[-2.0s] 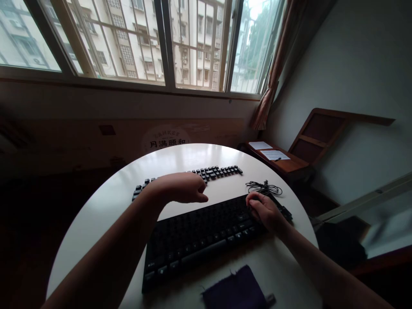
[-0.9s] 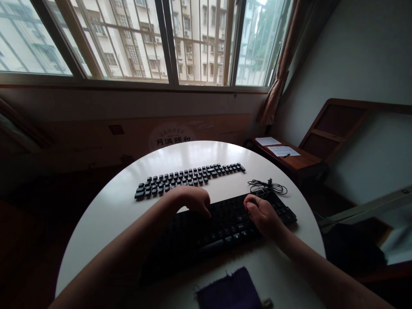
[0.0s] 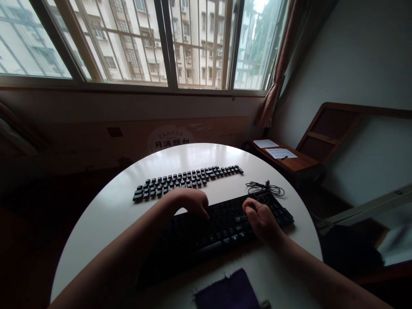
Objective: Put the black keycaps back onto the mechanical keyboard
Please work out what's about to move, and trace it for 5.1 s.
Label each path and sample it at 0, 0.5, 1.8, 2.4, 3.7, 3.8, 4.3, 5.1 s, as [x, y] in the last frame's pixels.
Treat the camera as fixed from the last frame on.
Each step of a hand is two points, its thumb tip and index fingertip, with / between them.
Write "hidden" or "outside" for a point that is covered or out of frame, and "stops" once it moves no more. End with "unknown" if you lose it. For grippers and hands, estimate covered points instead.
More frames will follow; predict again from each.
wire keycap puller: [251, 207] [257, 211] [247, 201] [240, 184] hidden hidden hidden hidden
wide black keycap: hidden [236, 209] [236, 203] [221, 190] [211, 184] stops
left hand: [207, 221]/[198, 218] [226, 209]/[212, 212] [234, 214]/[222, 221] [191, 153]/[187, 170] [157, 130]/[177, 154] [158, 131]/[177, 154] [165, 134]/[175, 155] [165, 134]/[175, 155]
right hand: [247, 207]/[246, 213] [249, 206]/[248, 212] [245, 213]/[239, 207] [226, 190]/[224, 189] [215, 185]/[214, 183] stops

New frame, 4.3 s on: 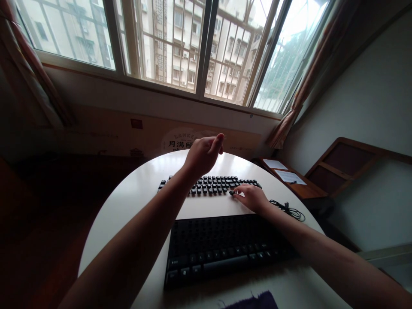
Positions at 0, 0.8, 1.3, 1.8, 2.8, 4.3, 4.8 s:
wire keycap puller: hidden hidden hidden [242, 184] hidden [311, 216] [312, 214]
left hand: [227, 134]/[221, 156] [226, 134]/[221, 156] [225, 133]/[221, 155] [226, 133]/[222, 155] [227, 134]/[222, 155] [261, 221]/[253, 224] [222, 210]/[210, 216]
right hand: [235, 195]/[235, 194] [235, 194]/[234, 192] [234, 191]/[232, 190] [237, 186]/[236, 186] [233, 192]/[231, 190] [310, 208]/[303, 213] [305, 211]/[303, 219]

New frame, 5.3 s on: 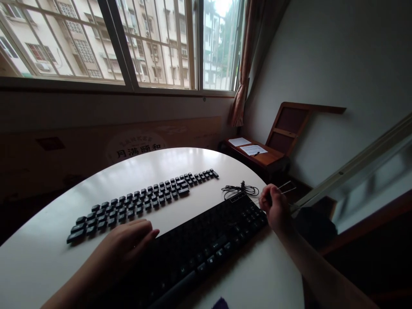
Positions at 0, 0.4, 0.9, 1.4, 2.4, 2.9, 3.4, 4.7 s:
wire keycap puller: [273, 196] [257, 197] [255, 196] [253, 200] [264, 197] [249, 217] hidden [159, 229]
small black keycap: hidden hidden hidden hidden [248, 211] [227, 215] hidden [145, 238]
left hand: [156, 234]/[143, 249] [161, 233]/[158, 235] [165, 239]/[169, 235] [165, 238]/[167, 238] [164, 238]/[166, 239] [166, 247]/[165, 252] [147, 239]/[156, 235] [151, 237]/[163, 227]
right hand: [270, 188]/[265, 198] [253, 195]/[251, 206] [250, 195]/[250, 206] [246, 197]/[247, 209] [259, 192]/[256, 202] [236, 215]/[234, 221] [147, 239]/[150, 244] [157, 240]/[148, 238]

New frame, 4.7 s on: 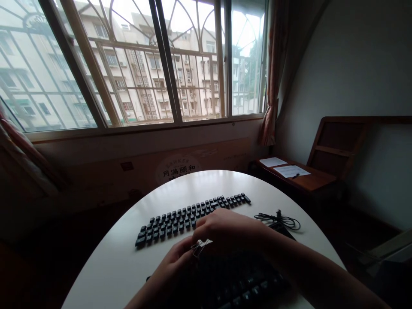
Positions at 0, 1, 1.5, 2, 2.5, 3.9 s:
wire keycap puller: [203, 244] [230, 206] [228, 207] [227, 205] [227, 202] hidden
small black keycap: [196, 248] [225, 209] [226, 213] stops
left hand: [199, 249]/[204, 243] [196, 242]/[193, 264] stops
right hand: [202, 253]/[196, 249] [231, 215]/[229, 213] [229, 216]/[227, 214] [227, 214]/[224, 211] [225, 206]/[225, 207] unknown

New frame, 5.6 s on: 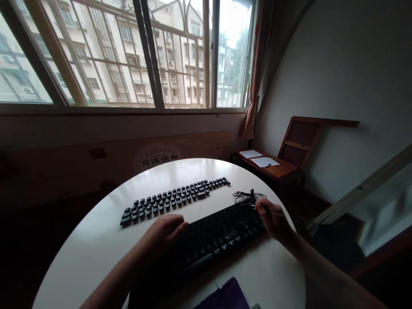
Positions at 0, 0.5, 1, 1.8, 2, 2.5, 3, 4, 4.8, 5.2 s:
wire keycap puller: [267, 209] [193, 221] [186, 200] [195, 198] [203, 194] [214, 188] [216, 186] [214, 185] [253, 192] [269, 198]
small black keycap: [252, 206] [214, 210] [174, 215] [187, 200] [213, 175] [212, 190] stops
left hand: [188, 223]/[178, 235] [179, 220]/[181, 223] [171, 214]/[180, 214] [175, 217]/[184, 219] [181, 217]/[183, 224] [181, 219]/[180, 233] [181, 220]/[178, 235] [182, 219]/[180, 235] [184, 221]/[175, 233] [187, 225]/[178, 234]
right hand: [258, 205]/[258, 213] [182, 225]/[176, 226] [177, 203]/[179, 205] [192, 201]/[189, 202] [215, 182]/[212, 181] [216, 197]/[213, 193] [217, 195]/[214, 192] [214, 191]/[212, 190] [245, 187]/[244, 193] [263, 193]/[264, 202]

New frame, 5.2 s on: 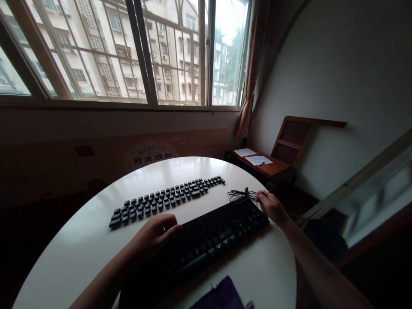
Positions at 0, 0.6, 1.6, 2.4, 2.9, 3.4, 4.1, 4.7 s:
wire keycap puller: [263, 197] [258, 193] hidden [170, 220] [172, 211] [175, 221] [210, 184] [210, 185]
small black keycap: hidden hidden hidden hidden [172, 214] [170, 222] [208, 188] [208, 189]
left hand: [181, 226]/[171, 236] [184, 231]/[183, 230] [183, 229]/[182, 231] [166, 218]/[174, 214] unknown

